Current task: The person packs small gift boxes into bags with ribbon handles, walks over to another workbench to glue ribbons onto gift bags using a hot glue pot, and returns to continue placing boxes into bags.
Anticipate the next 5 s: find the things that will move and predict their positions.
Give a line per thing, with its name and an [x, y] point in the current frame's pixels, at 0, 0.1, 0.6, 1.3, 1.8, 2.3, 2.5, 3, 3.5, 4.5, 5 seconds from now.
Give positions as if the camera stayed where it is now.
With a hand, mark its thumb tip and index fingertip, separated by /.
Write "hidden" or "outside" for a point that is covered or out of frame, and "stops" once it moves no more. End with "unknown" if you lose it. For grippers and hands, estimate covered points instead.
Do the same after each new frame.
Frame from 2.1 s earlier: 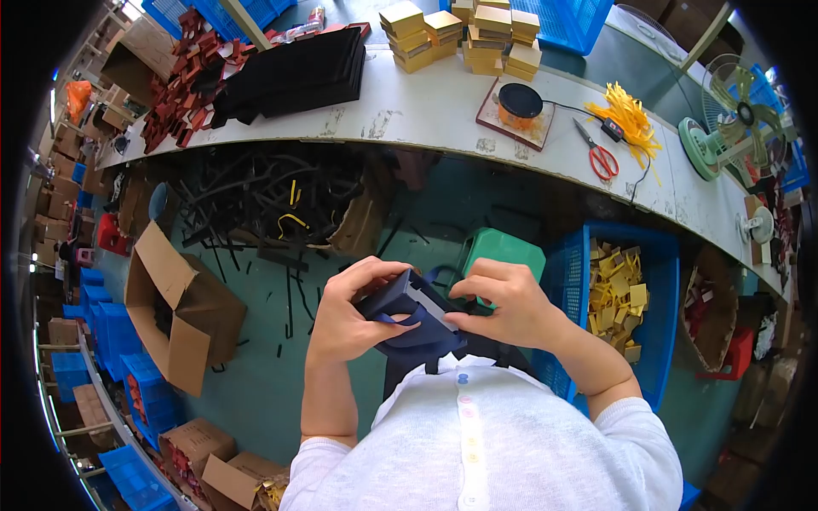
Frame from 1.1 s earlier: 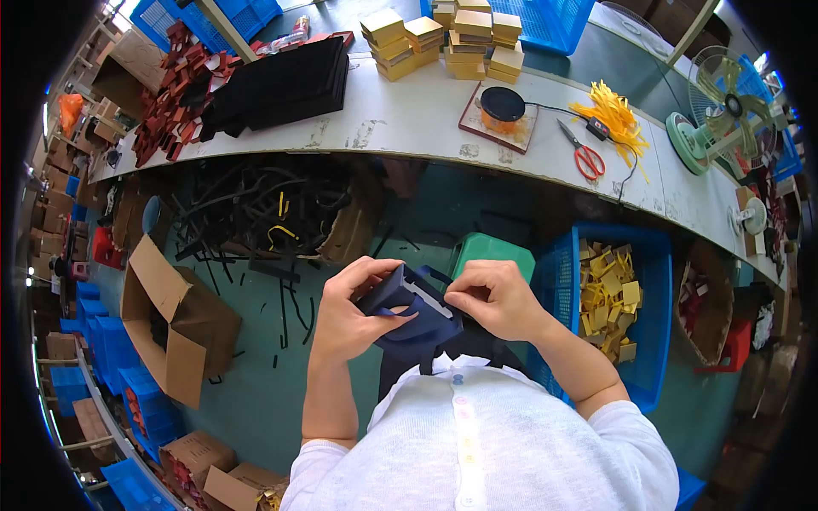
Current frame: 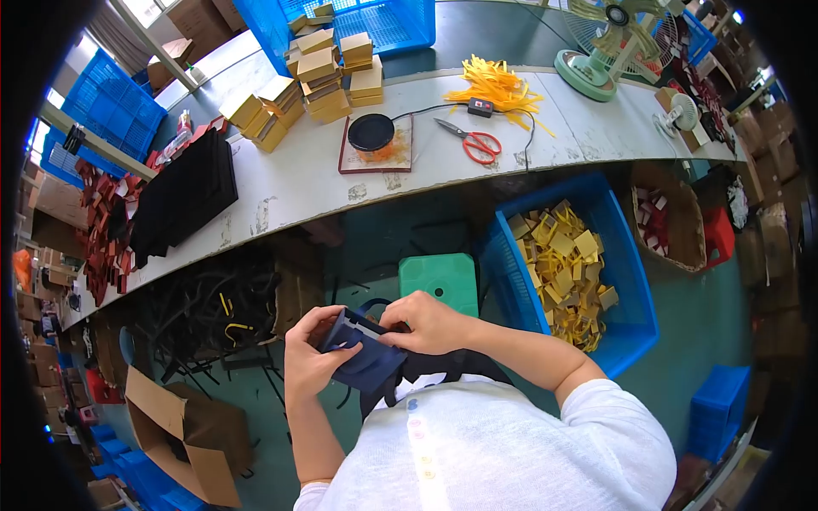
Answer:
navy gift bag with ribbon handles: [364, 351] [364, 347] [346, 364] outside outside outside outside outside outside [107, 482] [96, 454]
left hand: [359, 349]/[346, 311] [360, 343]/[347, 304] [346, 367]/[321, 325] outside outside outside outside outside outside [106, 483]/[107, 480] [96, 454]/[95, 453]
right hand: [384, 339]/[387, 332] [394, 310]/[391, 307] [393, 330]/[377, 322] outside/[263, 507] [196, 499]/[210, 504] outside outside outside outside [114, 419]/[114, 417] [90, 445]/[91, 446]

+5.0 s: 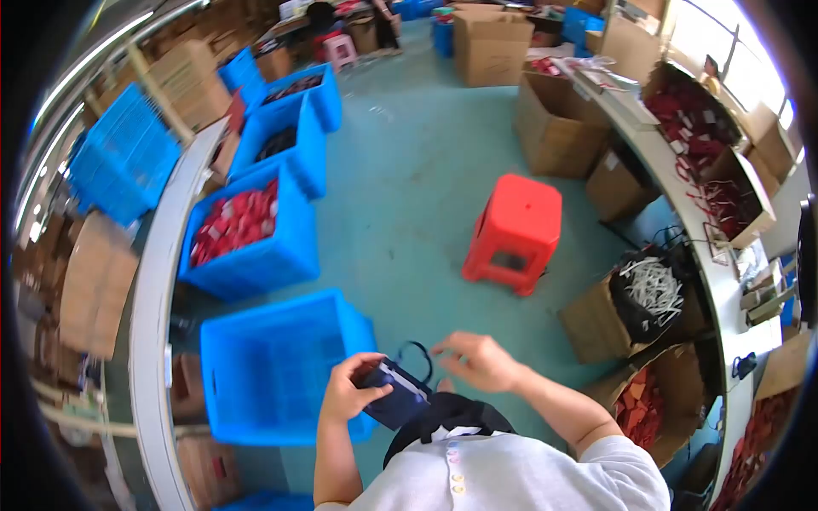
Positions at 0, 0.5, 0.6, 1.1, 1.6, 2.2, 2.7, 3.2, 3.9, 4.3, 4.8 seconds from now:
navy gift bag with ribbon handles: [395, 393] [386, 135] [371, 117] [388, 40] [385, 23] [403, 5] [396, 0] outside outside outside outside
left hand: [396, 388]/[385, 357] [389, 133]/[385, 126] [372, 111]/[368, 108] [390, 39]/[391, 38] [385, 23]/[385, 23] [404, 4]/[404, 5] outside/[395, 1] outside outside outside outside
right hand: [452, 364]/[441, 353] [397, 131]/[402, 141] [379, 116]/[385, 125] [395, 44]/[399, 46] [393, 25]/[393, 27] [408, 7]/[409, 8] outside outside outside outside outside

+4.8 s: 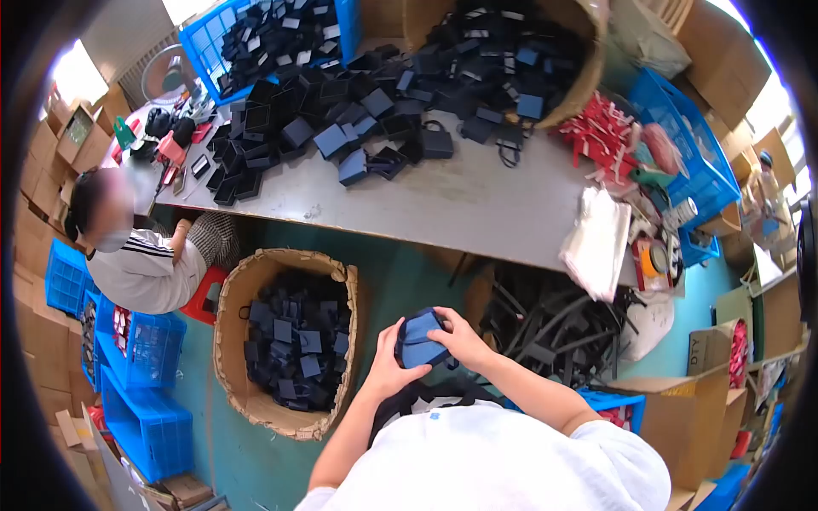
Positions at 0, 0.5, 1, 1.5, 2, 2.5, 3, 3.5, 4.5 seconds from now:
navy gift bag with ribbon handles: [422, 340] [411, 208] [404, 180] [410, 178] [410, 178] [410, 178] [410, 178] [410, 178] [387, 163]
navy gift bag with ribbon handles: [353, 166] [353, 166] [360, 155] [379, 147] [449, 151] [444, 151] [420, 149] [350, 203] hidden
small navy box with black lining: [387, 162] [387, 162] [387, 162] [387, 162] [387, 162] [376, 176] [393, 150] hidden hidden
left hand: [432, 371]/[405, 319] [391, 210]/[373, 176] [370, 164]/[349, 140] [395, 164]/[375, 133] [413, 160]/[394, 127] [386, 183]/[354, 162] [393, 160]/[389, 129] [345, 189]/[341, 180] [397, 148]/[368, 126]
right hand: [432, 334]/[435, 308] [425, 201]/[425, 193] [410, 171]/[408, 172] [377, 132]/[372, 123] [458, 131]/[450, 144] [456, 131]/[453, 143] [422, 131]/[424, 136] [370, 190]/[367, 163] [397, 113]/[390, 120]

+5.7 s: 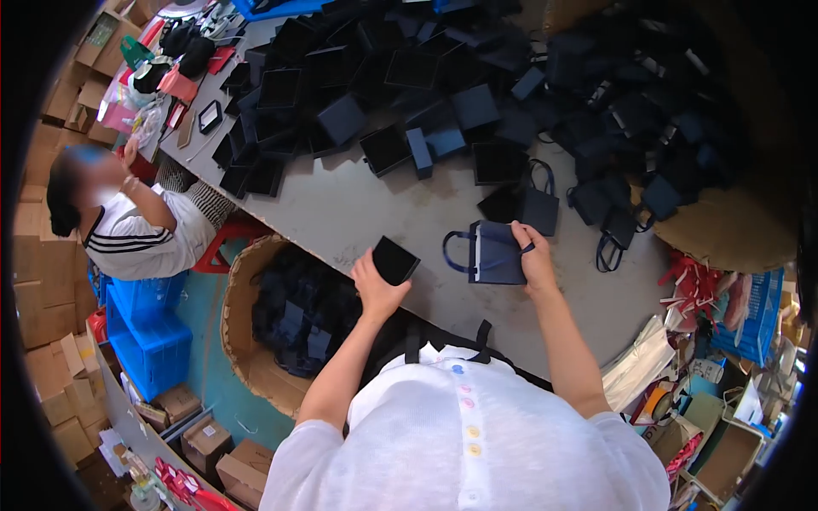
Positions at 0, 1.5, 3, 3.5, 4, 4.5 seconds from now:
navy gift bag with ribbon handles: [539, 211] [472, 246] [521, 270] [523, 267] [512, 262] [488, 274]
small navy box with black lining: hidden hidden [432, 243] [426, 237] [397, 174] [397, 174]
small navy box with black lining: hidden hidden [392, 186] [392, 186] [430, 234] [459, 270]
left hand: [408, 281]/[372, 247] [480, 267]/[484, 234] [433, 266]/[418, 221] [426, 250]/[418, 221] [422, 257]/[429, 209] [460, 299]/[475, 240]
right hand: [517, 223]/[509, 227] [501, 303]/[530, 229] [553, 237]/[528, 245] [554, 237]/[528, 244] [543, 232]/[528, 241] [508, 237]/[502, 248]

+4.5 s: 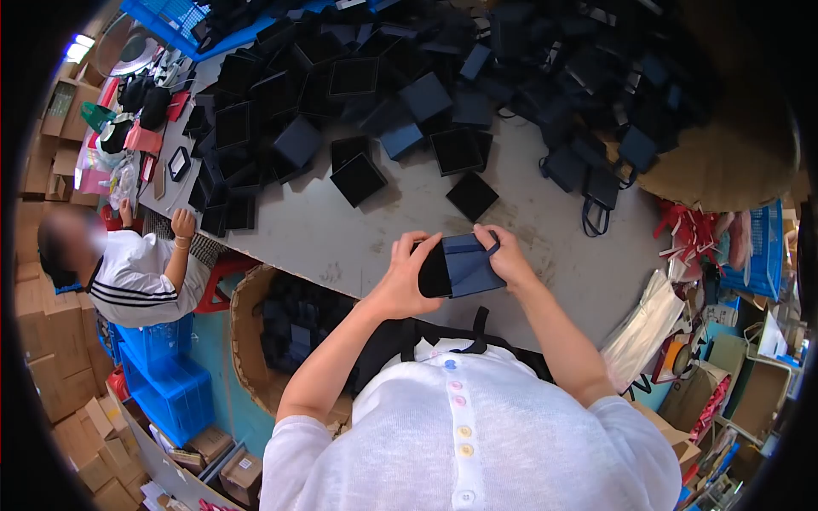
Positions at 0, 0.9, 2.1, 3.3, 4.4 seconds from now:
navy gift bag with ribbon handles: [472, 263] [431, 266] hidden hidden hidden
small navy box with black lining: [432, 270] [390, 286] hidden hidden hidden
small navy box with black lining: [472, 195] [472, 195] [472, 195] [444, 216] [424, 214]
left hand: [441, 297]/[443, 235] [340, 419]/[339, 409] [302, 390]/[306, 384] [368, 452]/[378, 445] [450, 271]/[453, 255]
right hand: [479, 225]/[477, 237] [424, 230]/[427, 239] [441, 274]/[440, 268] [462, 234]/[487, 199] [534, 166]/[557, 151]

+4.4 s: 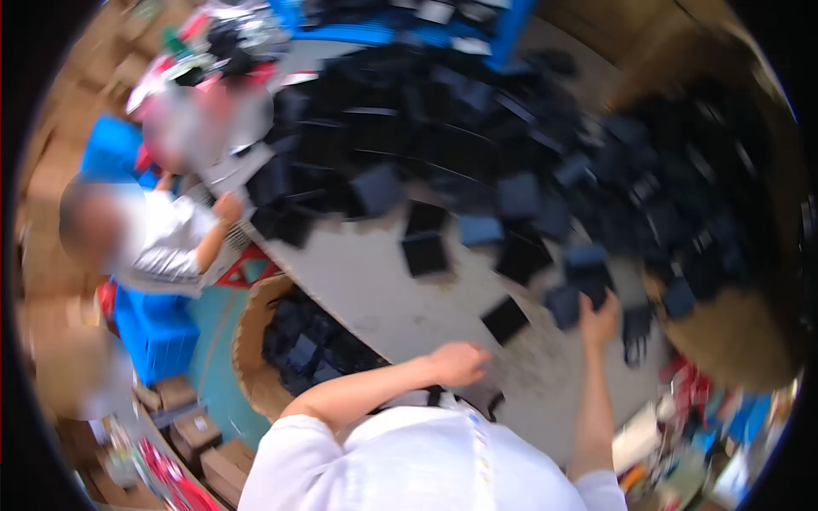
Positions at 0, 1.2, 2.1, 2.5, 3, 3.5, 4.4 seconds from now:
navy gift bag with ribbon handles: hidden [508, 364] [526, 360] [518, 367] [441, 367] hidden hidden
navy gift bag with ribbon handles: [566, 305] [533, 329] [533, 329] [533, 329] [533, 329] [503, 347] [558, 332]
small navy box with black lining: [426, 255] [426, 255] [494, 343] [485, 355] hidden hidden hidden
left hand: [483, 374]/[490, 359] [504, 394]/[509, 330] [478, 370]/[516, 317] [478, 384]/[514, 332] [444, 359]/[448, 326] [418, 387]/[415, 350] [486, 301]/[473, 249]
right hand: [588, 297]/[612, 289] [588, 343]/[579, 334] [554, 335]/[540, 337] [538, 346]/[533, 345] [442, 374]/[451, 342] [497, 375]/[529, 316] [586, 317]/[562, 312]

